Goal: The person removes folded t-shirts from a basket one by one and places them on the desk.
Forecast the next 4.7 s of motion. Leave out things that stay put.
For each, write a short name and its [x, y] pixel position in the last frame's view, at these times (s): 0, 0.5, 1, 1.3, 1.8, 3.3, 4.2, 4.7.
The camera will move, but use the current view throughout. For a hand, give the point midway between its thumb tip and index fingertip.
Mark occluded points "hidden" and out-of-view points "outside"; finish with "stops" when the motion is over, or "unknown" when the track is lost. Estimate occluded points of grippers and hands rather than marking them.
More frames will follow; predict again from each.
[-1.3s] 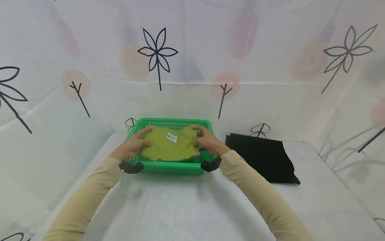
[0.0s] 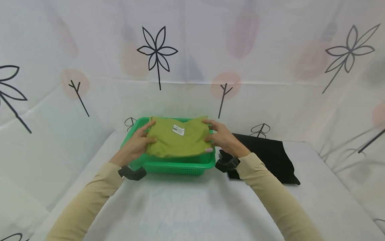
folded green t-shirt: [179, 138] [186, 139] [195, 140] [200, 143] [210, 149] [252, 172] [267, 194] [269, 203]
left hand: [161, 131] [167, 130] [173, 131] [178, 134] [186, 140] [227, 162] [242, 183] [245, 190]
right hand: [209, 130] [217, 131] [226, 132] [232, 136] [243, 142] [287, 170] [303, 190] [304, 200]

